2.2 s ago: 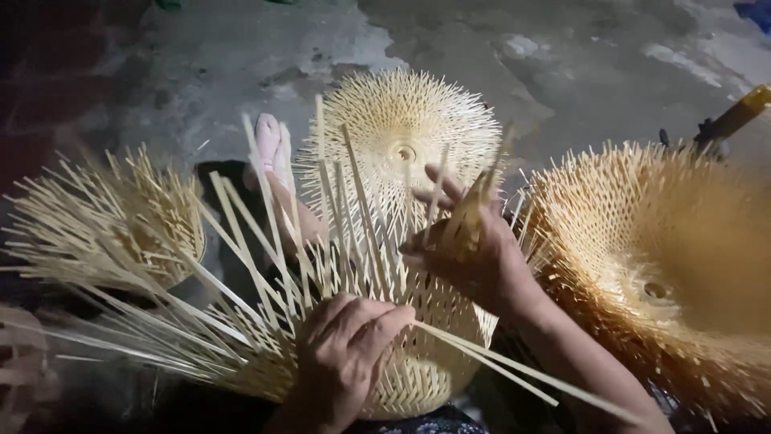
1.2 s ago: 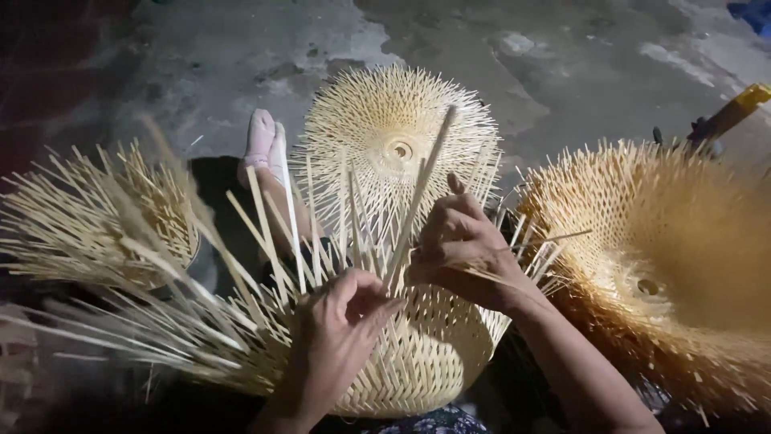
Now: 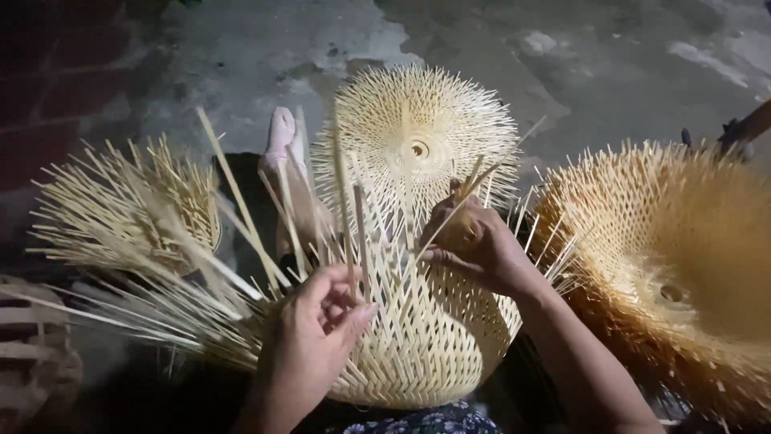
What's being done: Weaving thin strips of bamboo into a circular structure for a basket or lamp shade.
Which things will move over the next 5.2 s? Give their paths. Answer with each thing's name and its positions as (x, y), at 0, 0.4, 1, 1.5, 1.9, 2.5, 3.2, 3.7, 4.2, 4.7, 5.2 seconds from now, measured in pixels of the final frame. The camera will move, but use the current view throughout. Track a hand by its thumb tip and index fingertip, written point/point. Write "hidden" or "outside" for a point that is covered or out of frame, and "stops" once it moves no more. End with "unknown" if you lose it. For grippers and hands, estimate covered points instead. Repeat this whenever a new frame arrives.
left hand: (366, 309)/(354, 272) (396, 309)/(384, 286) (417, 318)/(425, 318) (401, 307)/(394, 292) (407, 306)/(404, 300) (428, 329)/(436, 320) (419, 307)/(418, 301) (402, 296)/(398, 298) (404, 298)/(398, 299) (413, 322)/(392, 316) (404, 321)/(397, 304)
right hand: (422, 260)/(426, 240) (436, 248)/(431, 229) (411, 274)/(415, 248) (431, 267)/(430, 245) (420, 262)/(430, 242) (418, 253)/(414, 245) (433, 278)/(431, 250) (421, 287)/(424, 275) (430, 275)/(422, 267) (434, 258)/(429, 243) (427, 264)/(430, 252)

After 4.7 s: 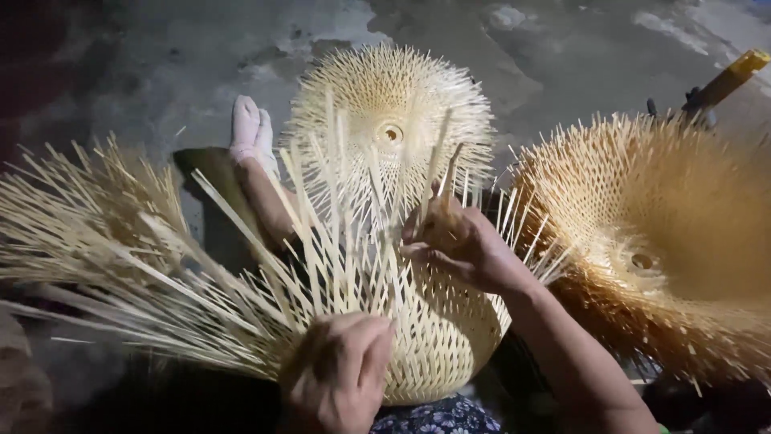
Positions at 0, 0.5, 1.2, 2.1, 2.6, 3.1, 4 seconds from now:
left hand: (394, 322)/(371, 316) (386, 319)/(377, 302) (358, 312)/(338, 272) (374, 311)/(360, 297) (390, 311)/(384, 302) (394, 307)/(401, 300) (400, 301)/(397, 296)
right hand: (413, 252)/(408, 237) (407, 259)/(409, 246) (456, 236)/(449, 239) (426, 241)/(428, 240) (413, 247)/(409, 231) (405, 257)/(395, 244) (410, 260)/(410, 226)

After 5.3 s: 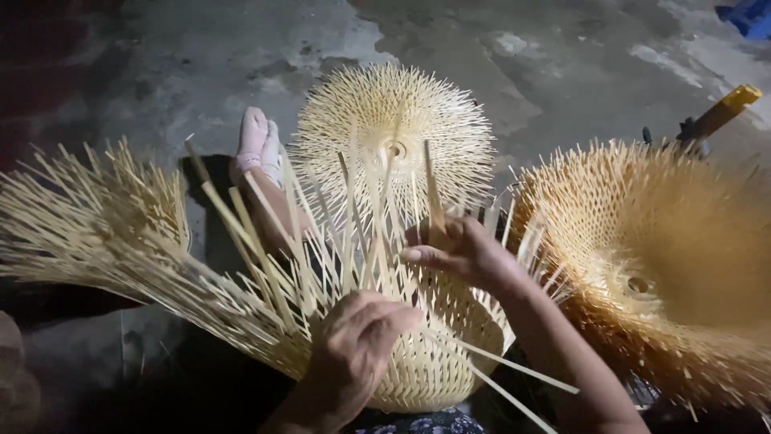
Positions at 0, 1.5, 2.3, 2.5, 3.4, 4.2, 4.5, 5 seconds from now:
left hand: (398, 304)/(401, 311) (389, 300)/(374, 303) (386, 314)/(375, 300) (398, 314)/(396, 308) (385, 308)/(373, 297) (382, 288)/(372, 286) (388, 314)/(389, 303) (390, 303)/(381, 295)
right hand: (412, 257)/(407, 243) (412, 255)/(401, 243) (409, 258)/(403, 234) (414, 256)/(411, 226) (411, 260)/(403, 250) (403, 266)/(404, 231) (395, 264)/(400, 239) (403, 274)/(400, 236)

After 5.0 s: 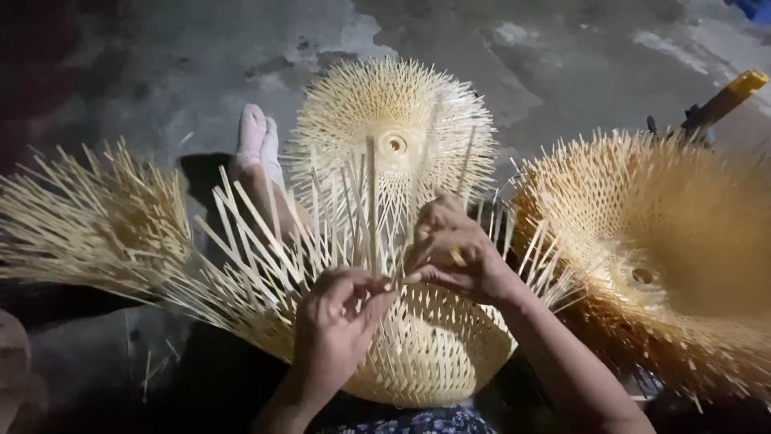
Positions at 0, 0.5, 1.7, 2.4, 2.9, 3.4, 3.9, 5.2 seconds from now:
partly woven bamboo basket with long loose strips: (376, 316) (374, 317) (359, 324) (357, 323) (362, 322) (358, 321) (358, 324) hidden
left hand: (394, 304)/(385, 295) (397, 307)/(388, 298) (378, 307)/(364, 282) (377, 304)/(377, 300) (369, 311)/(354, 284) (357, 313)/(339, 275) (366, 313)/(343, 272) unknown
right hand: (407, 274)/(404, 234) (404, 253)/(400, 236) (394, 255)/(396, 250) (394, 266)/(385, 240) (401, 252)/(406, 244) (408, 239)/(410, 235) (397, 255)/(404, 236) unknown

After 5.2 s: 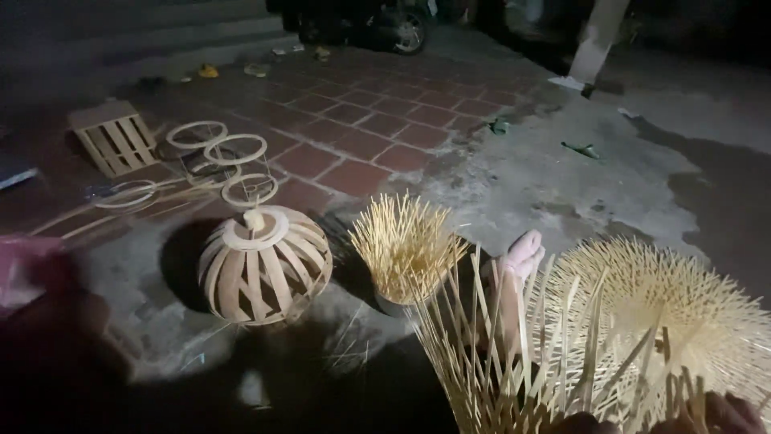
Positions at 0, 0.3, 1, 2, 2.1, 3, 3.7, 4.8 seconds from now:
partly woven bamboo basket with long loose strips: hidden (564, 413) outside outside outside outside outside outside

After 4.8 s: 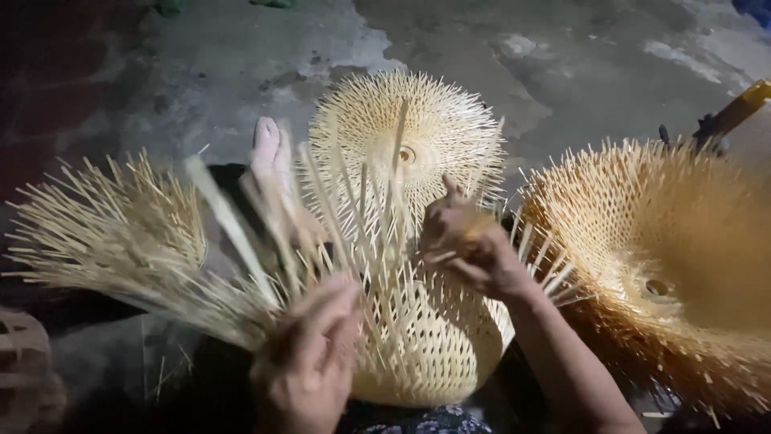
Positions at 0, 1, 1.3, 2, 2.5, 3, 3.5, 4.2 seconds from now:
left hand: (365, 304)/(351, 289) (362, 302)/(327, 227) (354, 314)/(346, 307) (390, 320)/(390, 319) (399, 327)/(411, 323) (390, 303)/(378, 294) (399, 323)/(394, 308) (396, 374)/(377, 328)
right hand: (446, 237)/(432, 231) (428, 248)/(418, 227) (426, 250)/(417, 224) (419, 227)/(402, 218) (390, 274)/(390, 235) (419, 278)/(421, 257) (424, 246)/(419, 231) (443, 218)/(430, 221)

